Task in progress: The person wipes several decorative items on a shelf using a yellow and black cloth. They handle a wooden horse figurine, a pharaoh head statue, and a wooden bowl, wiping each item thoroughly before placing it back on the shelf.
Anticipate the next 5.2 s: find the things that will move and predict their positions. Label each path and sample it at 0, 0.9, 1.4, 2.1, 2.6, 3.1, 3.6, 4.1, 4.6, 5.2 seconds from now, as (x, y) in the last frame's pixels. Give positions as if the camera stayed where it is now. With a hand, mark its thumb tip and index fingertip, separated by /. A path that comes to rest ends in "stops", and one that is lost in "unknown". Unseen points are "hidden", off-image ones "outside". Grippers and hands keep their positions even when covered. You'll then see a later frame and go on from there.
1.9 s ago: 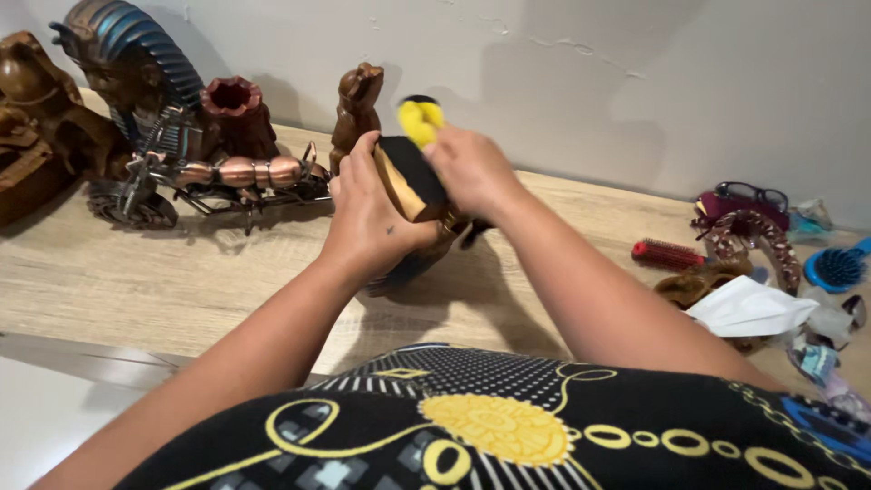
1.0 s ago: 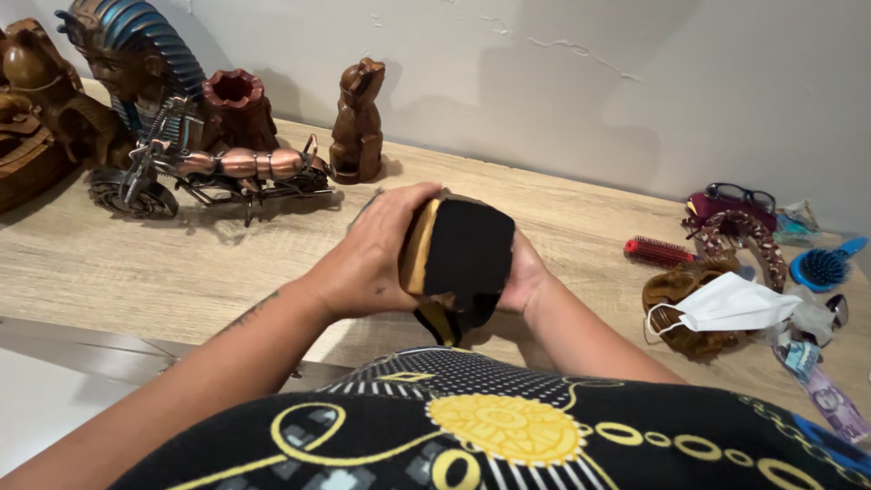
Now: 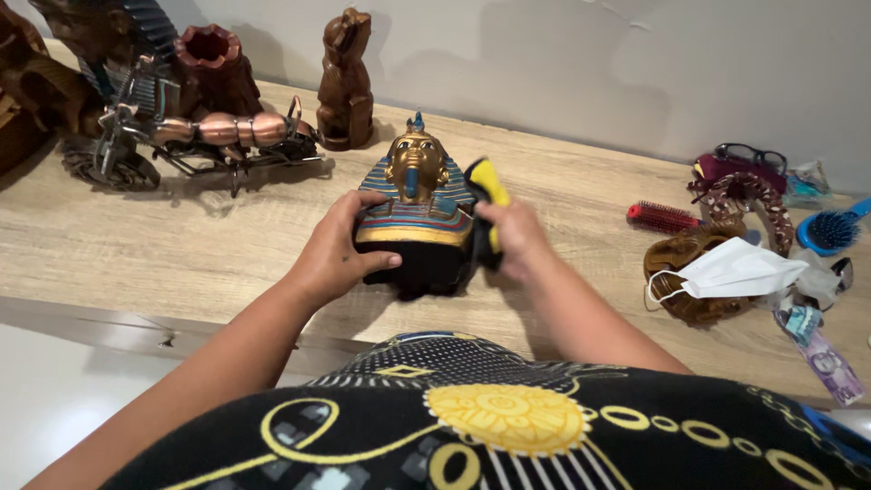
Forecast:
gold and blue pharaoh bust: (416, 204) (430, 207) (427, 202) (421, 201) (422, 198) (434, 204) (433, 201) (437, 205) (441, 223) (451, 229)
yellow and black cloth: (487, 204) (455, 213) (452, 224) (442, 221) (450, 217) (503, 224) (484, 217) (503, 223) (432, 146) (454, 139)
left hand: (399, 263)/(382, 201) (429, 280)/(418, 201) (431, 268)/(413, 197) (431, 265)/(410, 194) (433, 269)/(408, 192) (437, 264)/(407, 189) (433, 266)/(407, 188) (428, 272)/(411, 194) (433, 279)/(425, 199) (434, 299)/(435, 217)
right hand: (478, 201)/(473, 194) (429, 256)/(448, 223) (425, 279)/(468, 242) (424, 272)/(452, 216) (433, 253)/(446, 208) (501, 205)/(500, 216) (462, 218)/(469, 227) (497, 198)/(504, 213) (426, 170)/(430, 128) (463, 144)/(464, 141)

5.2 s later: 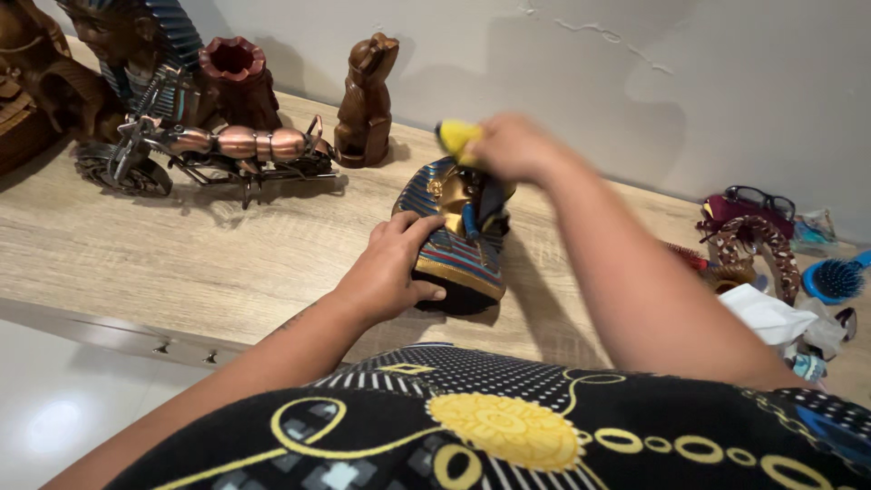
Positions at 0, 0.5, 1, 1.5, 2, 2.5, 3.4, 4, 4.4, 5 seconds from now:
gold and blue pharaoh bust: (457, 231) (449, 224) (436, 178) (405, 159) (395, 155) (393, 142) (476, 147) stops
yellow and black cloth: (463, 143) (504, 187) (503, 149) (490, 86) (453, 207) (585, 163) (549, 252) (650, 310) (393, 249) (393, 249)
white face mask: (762, 316) (762, 316) (762, 316) (762, 316) (762, 316) (762, 316) (762, 316) (762, 316) (762, 316) (869, 234)
left hand: (437, 301)/(442, 219) (437, 252)/(424, 203) (410, 165)/(403, 150) (376, 177)/(355, 110) (425, 221)/(410, 94) (420, 207)/(407, 83) (481, 290)/(479, 212) (475, 301)/(471, 242) (507, 298)/(504, 242) (636, 267)/(636, 214)
right hand: (471, 148)/(473, 145) (506, 182)/(500, 193) (480, 165)/(485, 147) (489, 107)/(494, 85) (430, 158)/(412, 160) (554, 190)/(575, 167) (487, 301)/(501, 256) (566, 309)/(603, 291) (608, 292)/(616, 279) (833, 255)/(842, 244)

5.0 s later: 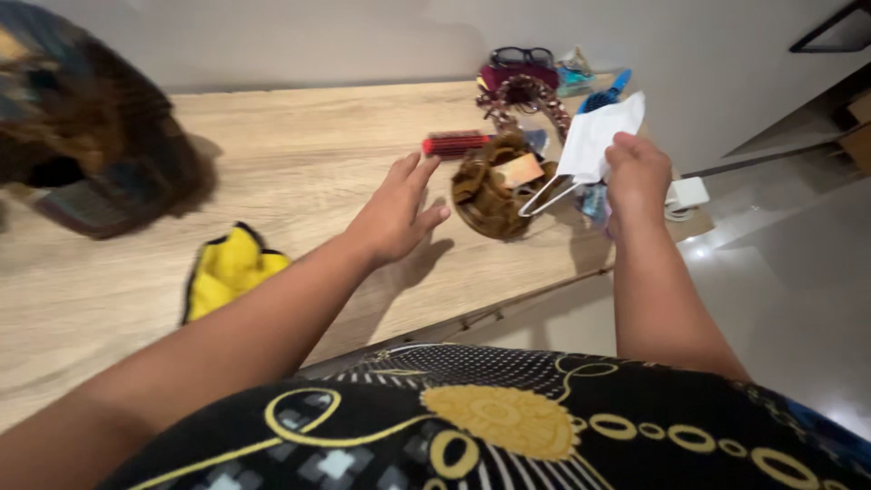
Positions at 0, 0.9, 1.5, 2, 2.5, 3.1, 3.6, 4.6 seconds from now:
yellow and black cloth: (229, 272) (229, 272) (229, 272) (229, 272) (229, 272) (229, 272) (229, 272) (229, 215)
white face mask: (596, 140) (536, 149) (305, 236) stops
carved wooden bowl with animal figures: (499, 188) (398, 196) (265, 233) (262, 233) (246, 223) (253, 214) stops
round wooden ashtray insert: (512, 177) (399, 181) (275, 201) (274, 203) (263, 194) (271, 187) (105, 155) (176, 267)
keys with orange tag: (519, 170) (403, 174) (321, 197) (206, 229) (324, 168) (348, 282) stops
left hand: (445, 213)/(433, 158) (363, 199)/(346, 165) (255, 214)/(233, 170) (249, 215)/(228, 172) (228, 215)/(201, 173) (245, 167)/(236, 159) (66, 129)/(44, 130) (186, 269)/(117, 226)
right hand: (607, 154)/(613, 141) (556, 145)/(557, 132) (331, 243)/(271, 198) (321, 221)/(275, 196) (414, 147)/(419, 134) (431, 167)/(433, 145) (292, 266)/(283, 264) (284, 141)/(294, 164)

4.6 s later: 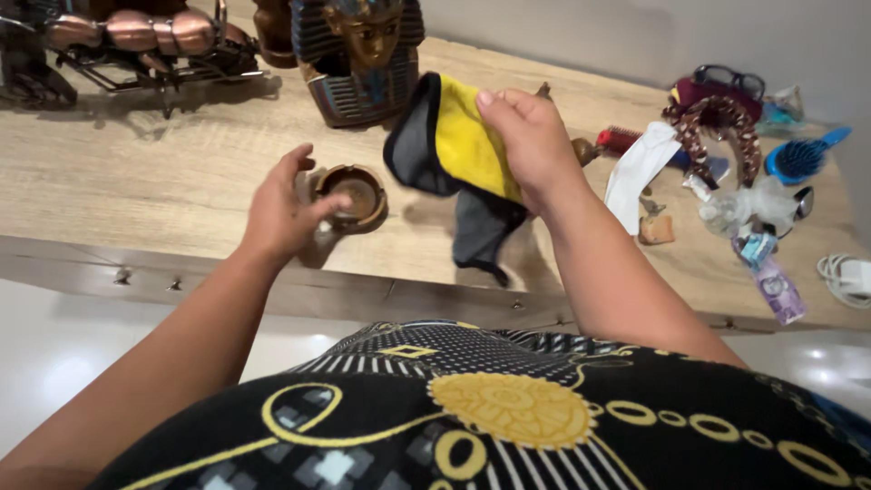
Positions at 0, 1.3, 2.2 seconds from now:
yellow and black cloth: (460, 157) (387, 177) (384, 179)
round wooden ashtray insert: (350, 199) (380, 209) (377, 208)
left hand: (349, 203)/(305, 153) (399, 248)/(340, 137) (401, 251)/(335, 142)
right hand: (474, 107)/(474, 130) (389, 217)/(390, 203) (382, 211)/(393, 204)

